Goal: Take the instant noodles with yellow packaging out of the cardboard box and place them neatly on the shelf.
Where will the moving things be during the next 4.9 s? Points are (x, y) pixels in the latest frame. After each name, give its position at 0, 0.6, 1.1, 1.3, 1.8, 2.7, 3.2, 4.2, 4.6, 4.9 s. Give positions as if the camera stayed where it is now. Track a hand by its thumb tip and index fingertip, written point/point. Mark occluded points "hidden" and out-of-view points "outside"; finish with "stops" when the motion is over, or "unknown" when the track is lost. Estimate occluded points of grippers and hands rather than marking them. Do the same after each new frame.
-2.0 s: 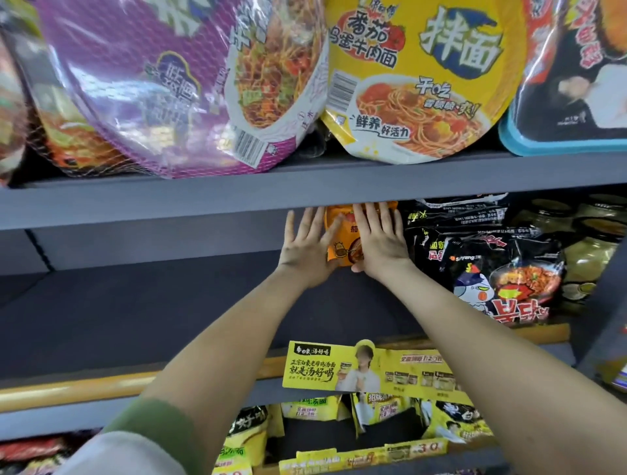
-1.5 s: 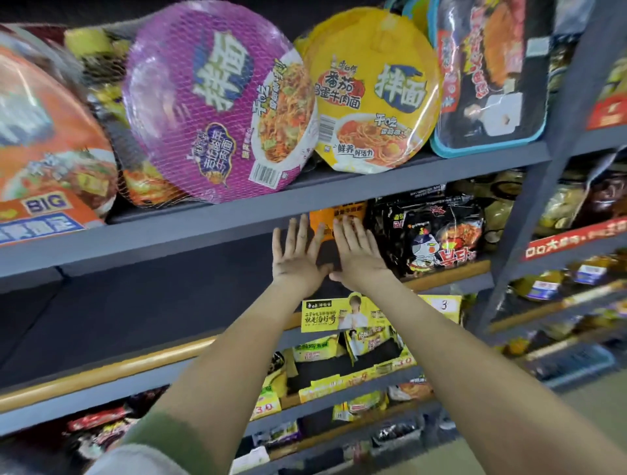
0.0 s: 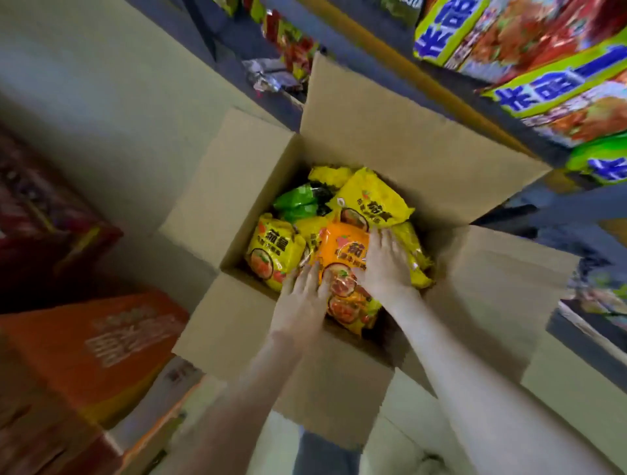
orange instant noodle packet: (343, 259) (336, 301) outside hidden hidden hidden hidden hidden hidden hidden
left hand: (323, 295)/(324, 258) (314, 300)/(329, 264) outside/(596, 466) unknown
right hand: (349, 264)/(376, 220) (348, 310)/(346, 276) outside unknown

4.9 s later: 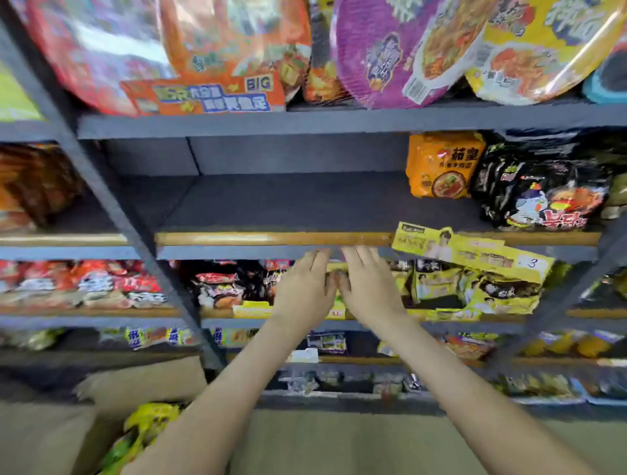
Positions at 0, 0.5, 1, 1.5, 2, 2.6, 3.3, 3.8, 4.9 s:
yellow instant noodle packet: outside outside outside outside outside (112, 469) (219, 341) (306, 201) (334, 188)
left hand: (331, 276)/(325, 261) (160, 471)/(163, 445) outside outside outside/(143, 466) outside/(121, 452) (238, 320)/(234, 294) (302, 185)/(299, 177) (336, 202)/(336, 170)
right hand: (341, 274)/(343, 257) (174, 465)/(168, 443) outside/(122, 466) outside/(167, 452) outside/(158, 472) (130, 473)/(130, 458) (269, 329)/(258, 284) (307, 261)/(307, 184) (332, 222)/(336, 170)

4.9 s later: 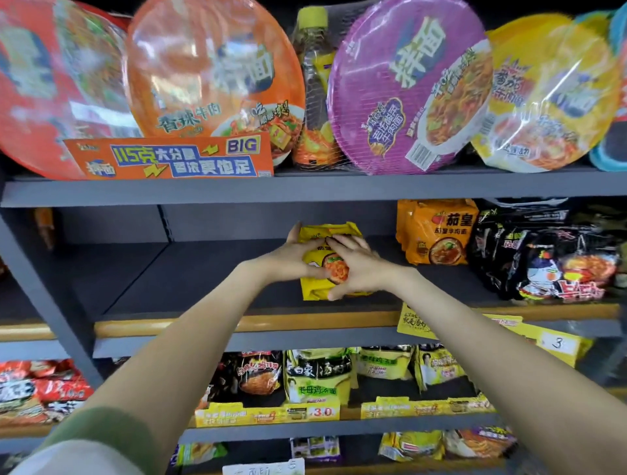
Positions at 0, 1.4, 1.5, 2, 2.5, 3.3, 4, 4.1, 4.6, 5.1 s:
yellow instant noodle packet: (331, 261) (368, 211) (368, 212) (361, 220) stops
left hand: (331, 274)/(328, 237) (359, 228)/(362, 200) (358, 227)/(364, 197) (349, 242)/(341, 212) (247, 336)/(229, 293) outside outside outside outside outside
right hand: (326, 296)/(327, 236) (372, 229)/(368, 204) (375, 236)/(371, 201) (354, 251)/(363, 211) (248, 338)/(259, 291) outside outside outside outside outside

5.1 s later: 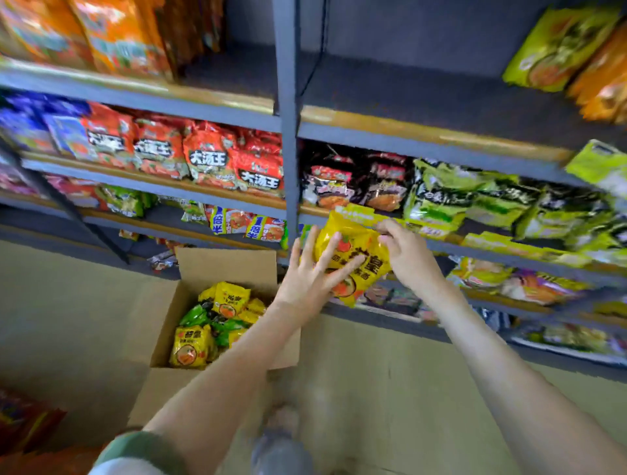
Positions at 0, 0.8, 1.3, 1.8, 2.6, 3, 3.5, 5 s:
yellow instant noodle packet: (352, 257) (526, 53) (553, 62) (528, 83) (549, 67) (567, 52) (563, 63) hidden
left hand: (333, 283)/(360, 246) (450, 108)/(535, 57) (485, 105)/(557, 52) (512, 106)/(532, 41) (522, 98)/(549, 35) (537, 84)/(571, 31) (550, 80)/(566, 36) (218, 340)/(212, 330)
right hand: (381, 234)/(371, 230) (508, 84)/(565, 7) (524, 109)/(581, 26) (522, 83)/(530, 38) (525, 107)/(560, 32) (557, 82)/(586, 27) (541, 91)/(584, 35) (252, 315)/(247, 292)

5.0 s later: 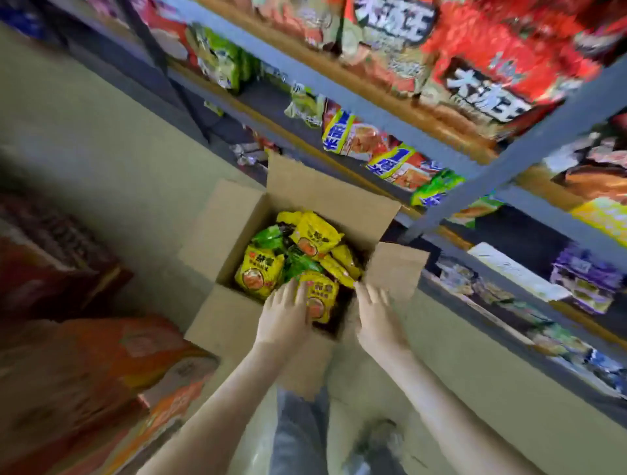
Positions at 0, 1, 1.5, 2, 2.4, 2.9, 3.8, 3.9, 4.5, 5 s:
yellow instant noodle packet: (317, 296) (320, 291) (306, 280) (375, 292) outside hidden hidden hidden hidden hidden
left hand: (305, 323)/(298, 302) (309, 300)/(294, 281) (307, 285)/(296, 284) (381, 305)/(361, 285) outside unknown
right hand: (360, 309)/(359, 272) (308, 313)/(308, 280) (303, 313)/(309, 274) (356, 342)/(373, 269) outside unknown

